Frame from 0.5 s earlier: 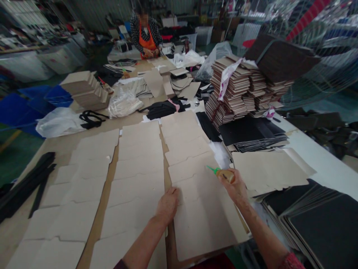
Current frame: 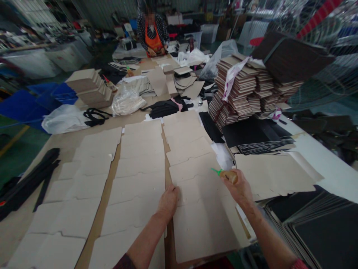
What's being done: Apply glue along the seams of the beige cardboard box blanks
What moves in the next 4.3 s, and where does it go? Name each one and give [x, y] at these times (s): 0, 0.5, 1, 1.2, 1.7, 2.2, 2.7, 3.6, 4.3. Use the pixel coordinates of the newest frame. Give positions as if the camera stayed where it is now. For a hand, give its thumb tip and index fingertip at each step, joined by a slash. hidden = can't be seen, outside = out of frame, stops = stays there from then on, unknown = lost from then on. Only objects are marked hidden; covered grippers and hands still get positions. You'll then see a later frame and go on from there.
amber glue bottle with green nozzle: [229, 176] [213, 179] [197, 182] [198, 181] [197, 182] [193, 163] [191, 160] [217, 150] [218, 151]
left hand: [175, 199]/[179, 195] [174, 200]/[179, 189] [174, 199]/[179, 187] [174, 198]/[179, 187] [174, 199]/[179, 188] [170, 179]/[177, 173] [174, 174]/[175, 172] [176, 169]/[175, 161] [173, 176]/[174, 159]

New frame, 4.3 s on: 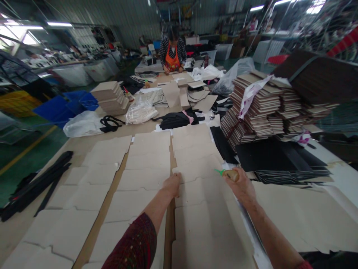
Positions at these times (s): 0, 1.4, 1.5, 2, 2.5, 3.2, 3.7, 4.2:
amber glue bottle with green nozzle: [231, 175] [226, 157] [225, 156] [224, 153] [223, 154] [226, 155] [224, 153] hidden
left hand: [178, 197]/[181, 177] [186, 167]/[191, 162] [180, 170]/[186, 168] [177, 173]/[183, 172] [177, 174]/[183, 172] [176, 174]/[182, 171] [178, 173]/[181, 170] [176, 174]/[182, 167]
right hand: [226, 176]/[231, 170] [221, 156]/[228, 154] [220, 156]/[226, 153] [219, 153]/[225, 150] [217, 154]/[223, 152] [220, 154]/[228, 152] [221, 150]/[228, 150] unknown

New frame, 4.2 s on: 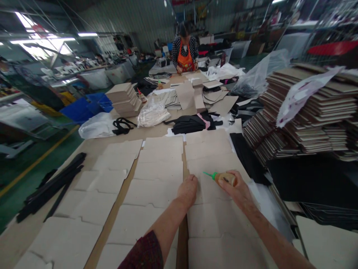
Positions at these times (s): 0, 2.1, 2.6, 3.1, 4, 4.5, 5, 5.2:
amber glue bottle with green nozzle: hidden [238, 153] hidden hidden [210, 155] [209, 155] [234, 140] [234, 140]
left hand: [191, 191]/[197, 182] [193, 194]/[196, 165] unknown

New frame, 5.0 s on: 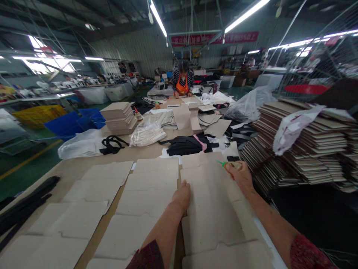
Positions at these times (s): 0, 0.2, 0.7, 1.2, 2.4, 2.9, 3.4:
amber glue bottle with green nozzle: [234, 166] [233, 165] [230, 162] [227, 162] [205, 165] [230, 182] outside
left hand: [185, 196]/[189, 188] [184, 197]/[189, 188] [184, 197]/[188, 188] [184, 197]/[189, 188] [185, 198]/[189, 188] [195, 199]/[194, 191] [188, 199]/[189, 201]
right hand: [228, 165]/[235, 163] [228, 165]/[234, 162] [225, 162]/[231, 159] [224, 159]/[230, 158] [200, 166]/[206, 163] [235, 179]/[225, 178] outside

